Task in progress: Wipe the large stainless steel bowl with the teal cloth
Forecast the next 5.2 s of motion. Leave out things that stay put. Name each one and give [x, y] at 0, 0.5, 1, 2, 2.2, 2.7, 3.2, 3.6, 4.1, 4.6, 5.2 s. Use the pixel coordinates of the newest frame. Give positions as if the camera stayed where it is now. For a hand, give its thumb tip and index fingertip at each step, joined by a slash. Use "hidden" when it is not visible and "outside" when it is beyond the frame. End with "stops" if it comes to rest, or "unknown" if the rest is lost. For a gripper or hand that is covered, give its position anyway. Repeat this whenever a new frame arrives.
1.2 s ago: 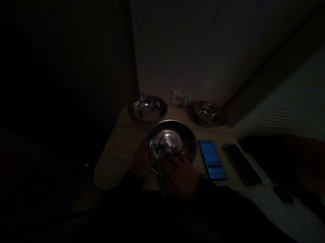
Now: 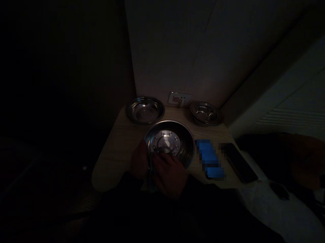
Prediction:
teal cloth: [154, 170] [160, 170] [158, 163] [166, 160] [165, 160] [163, 158] [162, 158] [164, 161] [165, 158] [170, 162] [163, 152]
right hand: [152, 175]/[150, 157] [157, 175]/[155, 158] [158, 170]/[157, 154] [159, 165]/[158, 151] [158, 164]/[157, 150] [157, 162]/[155, 149] [155, 162]/[154, 150] [156, 165]/[156, 151] [159, 160]/[159, 146] [161, 161]/[162, 149] [157, 153]/[156, 141]

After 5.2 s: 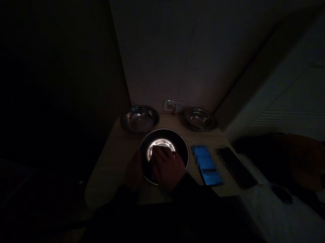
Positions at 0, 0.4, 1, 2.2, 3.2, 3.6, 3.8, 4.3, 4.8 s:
teal cloth: [158, 161] [163, 161] [168, 170] [158, 177] [167, 178] [159, 179] [166, 179] [167, 179] [177, 175]
right hand: [153, 162]/[152, 149] [155, 157]/[156, 146] [173, 192]/[162, 172] [161, 191]/[152, 171] [167, 185]/[157, 175] [160, 184]/[152, 174] [164, 183]/[156, 175] [169, 183]/[160, 175] [180, 182]/[169, 171]

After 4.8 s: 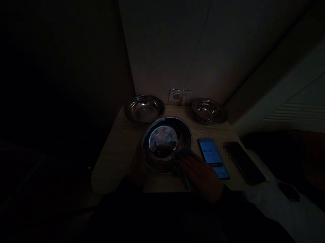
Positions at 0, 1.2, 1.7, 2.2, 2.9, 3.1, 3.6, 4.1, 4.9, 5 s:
large stainless steel bowl: [167, 144] [169, 148] [168, 148] [168, 148] [169, 147] [167, 147] [173, 147] [175, 143] stops
teal cloth: [182, 167] [165, 170] [174, 166] [176, 166] [172, 167] [151, 164] [185, 168] [185, 166] [175, 166] [168, 166]
left hand: [142, 147]/[146, 135] [147, 154]/[150, 141] [145, 153]/[148, 139] [145, 153]/[147, 140] [149, 150]/[147, 140] [147, 152]/[142, 141] [148, 146]/[150, 135] [150, 142]/[153, 130] [152, 147]/[156, 133] [152, 147]/[156, 133]
right hand: [185, 175]/[174, 164] [167, 180]/[159, 164] [170, 176]/[163, 162] [174, 178]/[166, 164] [171, 182]/[163, 166] [152, 179]/[147, 153] [184, 182]/[178, 164] [188, 176]/[179, 162] [174, 176]/[167, 159] [170, 177]/[162, 159]

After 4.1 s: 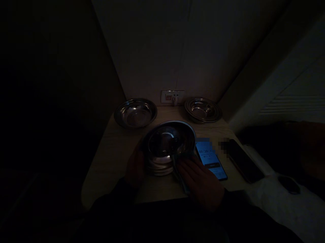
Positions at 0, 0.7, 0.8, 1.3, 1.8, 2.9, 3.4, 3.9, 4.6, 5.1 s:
teal cloth: [182, 170] [171, 172] [164, 172] [164, 171] [162, 173] [176, 172] [175, 171] [151, 174] [166, 174] [161, 174]
right hand: [186, 181]/[175, 167] [171, 182]/[163, 165] [167, 183]/[157, 165] [167, 181]/[158, 167] [169, 182]/[160, 168] [178, 179]/[170, 170] [175, 175]/[167, 168] [151, 176]/[146, 165] [166, 178]/[159, 172] [161, 178]/[154, 169]

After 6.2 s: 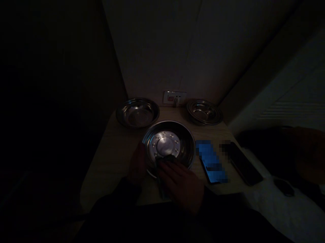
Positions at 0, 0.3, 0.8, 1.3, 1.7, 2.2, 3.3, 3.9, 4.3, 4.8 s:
teal cloth: [164, 173] [171, 176] [168, 173] [152, 161] [170, 168] [159, 160] [174, 169] [169, 172] [188, 165] [153, 171]
right hand: [163, 183]/[155, 171] [171, 181]/[164, 170] [165, 184]/[161, 167] [148, 172]/[146, 154] [168, 181]/[163, 166] [158, 173]/[155, 159] [173, 186]/[166, 167] [173, 183]/[162, 168] [187, 172]/[178, 168] [152, 181]/[148, 166]

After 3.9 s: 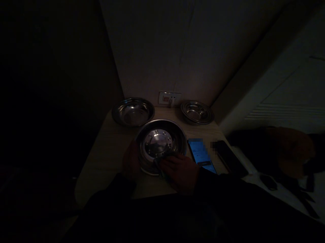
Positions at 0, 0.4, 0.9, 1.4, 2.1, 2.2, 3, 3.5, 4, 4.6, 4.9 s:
teal cloth: [163, 167] [180, 161] [147, 166] [160, 169] [162, 171] [160, 170] [148, 164] [150, 163] [154, 163] [157, 166] [158, 167]
right hand: [166, 178]/[157, 164] [179, 167]/[171, 164] [146, 176]/[143, 162] [164, 173]/[157, 167] [158, 181]/[158, 166] [157, 182]/[156, 165] [146, 180]/[145, 158] [147, 179]/[147, 157] [150, 178]/[150, 158] [155, 181]/[154, 161] [154, 181]/[153, 162]

